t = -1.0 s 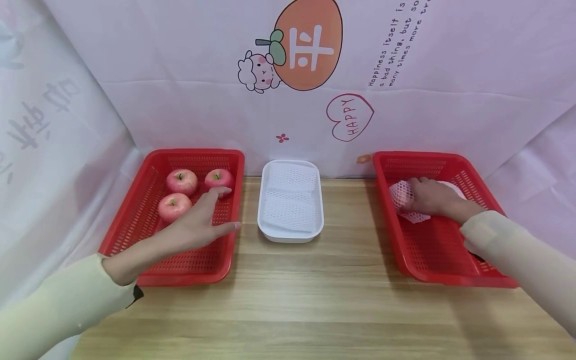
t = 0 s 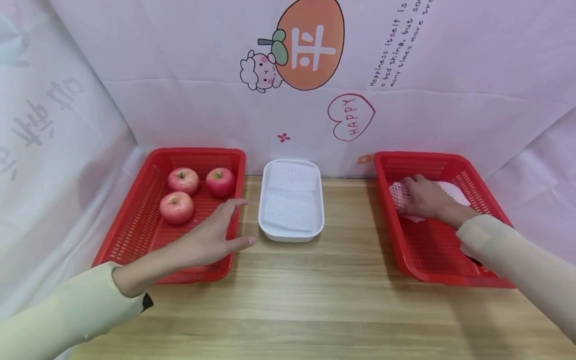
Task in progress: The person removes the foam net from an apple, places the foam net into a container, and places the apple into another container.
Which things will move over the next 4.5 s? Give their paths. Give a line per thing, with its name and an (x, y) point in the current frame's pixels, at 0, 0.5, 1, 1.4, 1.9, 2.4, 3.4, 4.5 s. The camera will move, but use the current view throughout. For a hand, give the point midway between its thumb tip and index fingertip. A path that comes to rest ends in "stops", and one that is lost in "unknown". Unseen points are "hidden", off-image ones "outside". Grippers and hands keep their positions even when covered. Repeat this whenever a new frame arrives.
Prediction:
red apple: (406, 197) (410, 188) (411, 178) (396, 179) (366, 203) (343, 227) (313, 280) (312, 284)
white foam net: (406, 198) (409, 188) (410, 178) (394, 179) (364, 203) (341, 227) (312, 280) (311, 284)
left hand: (256, 221) (260, 222) (269, 231) (277, 243) (282, 252) (287, 260) (292, 279) (293, 282)
right hand: (404, 197) (411, 189) (412, 176) (397, 183) (367, 205) (344, 230) (315, 281) (311, 286)

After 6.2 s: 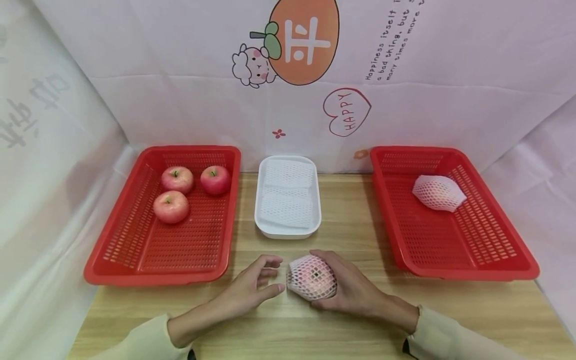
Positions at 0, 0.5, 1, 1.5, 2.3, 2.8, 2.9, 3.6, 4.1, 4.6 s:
red apple: (314, 277) (311, 275) (308, 274) (305, 277) (296, 275) (292, 275) (292, 275) (288, 275) (285, 281) (283, 281)
white foam net: (312, 277) (309, 275) (306, 274) (304, 277) (296, 276) stops
left hand: (288, 272) (289, 272) (290, 271) (291, 272) (296, 277) (297, 277) (296, 277) (294, 278) stops
right hand: (317, 278) (314, 275) (309, 275) (307, 278) (300, 274) (296, 274) (297, 274) (304, 274) (308, 277) (315, 276)

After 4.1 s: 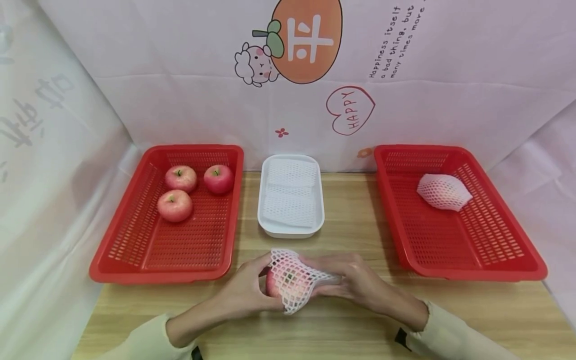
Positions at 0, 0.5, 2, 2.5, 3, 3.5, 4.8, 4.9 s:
red apple: (288, 280) (286, 280) (269, 271) (243, 245) (220, 202) (203, 188) (216, 203) (215, 204)
white foam net: (298, 279) (298, 276) (321, 233) (313, 206) (306, 183) (293, 176) stops
left hand: (296, 282) (295, 281) (281, 269) (255, 242) (230, 198) (212, 180) (223, 199) (220, 198)
right hand: (311, 277) (318, 276) (342, 231) (331, 205) (320, 179) (309, 172) (297, 184) (297, 185)

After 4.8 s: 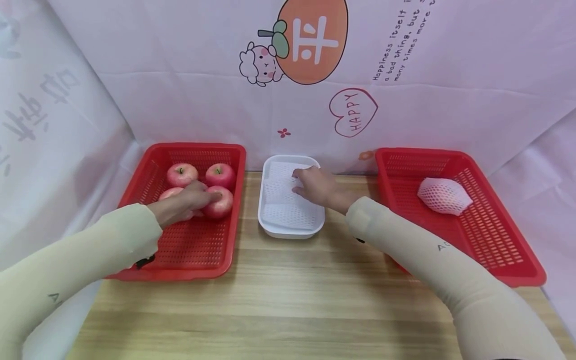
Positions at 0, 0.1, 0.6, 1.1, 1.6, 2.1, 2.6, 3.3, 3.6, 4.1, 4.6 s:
left hand: (224, 198) (221, 197) (220, 196) (221, 191) (219, 186) (221, 184) (230, 180) (245, 188) (253, 194) (263, 204) (276, 220)
right hand: (298, 185) (298, 185) (298, 180) (302, 178) (306, 178) (319, 174) (347, 164) (392, 150) (417, 155) (438, 167) (441, 181)

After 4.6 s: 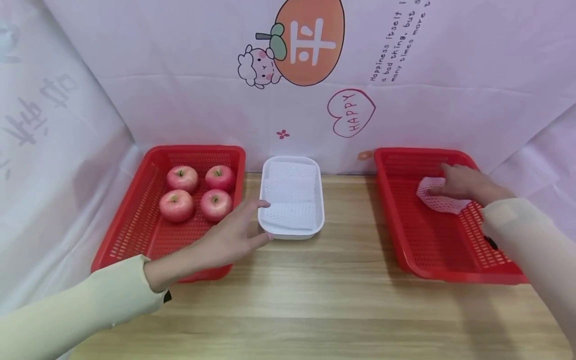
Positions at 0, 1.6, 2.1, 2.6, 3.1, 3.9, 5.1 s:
red apple: (444, 195) hidden (423, 196) (419, 188) (390, 197) (344, 235) (311, 268)
white foam net: (444, 195) hidden (420, 196) (416, 188) (388, 197) (341, 235) (310, 268)
left hand: (276, 220) (291, 250) (291, 255) (292, 258) (291, 265) (292, 276) (290, 278)

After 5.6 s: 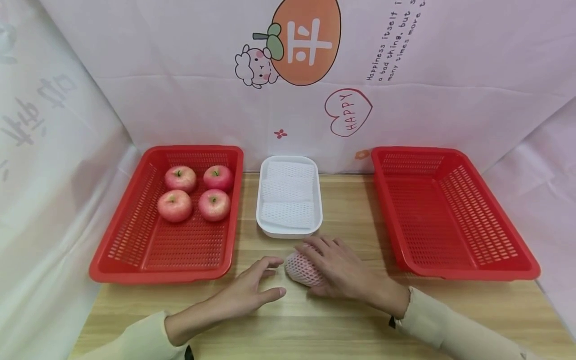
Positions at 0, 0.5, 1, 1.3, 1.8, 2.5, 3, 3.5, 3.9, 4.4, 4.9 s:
red apple: (308, 266) (314, 265) (314, 265) (314, 265) (316, 260) (314, 265) (311, 271) (300, 273) (293, 274) (286, 272) (280, 273)
white foam net: (306, 266) (312, 265) (313, 265) (312, 265) (314, 260) (312, 265) (308, 271) (300, 275) (296, 276) stops
right hand: (307, 270) (317, 265) (318, 265) (317, 264) (320, 260) (318, 264) (313, 269) (303, 275) (297, 277) (300, 275) (305, 274)

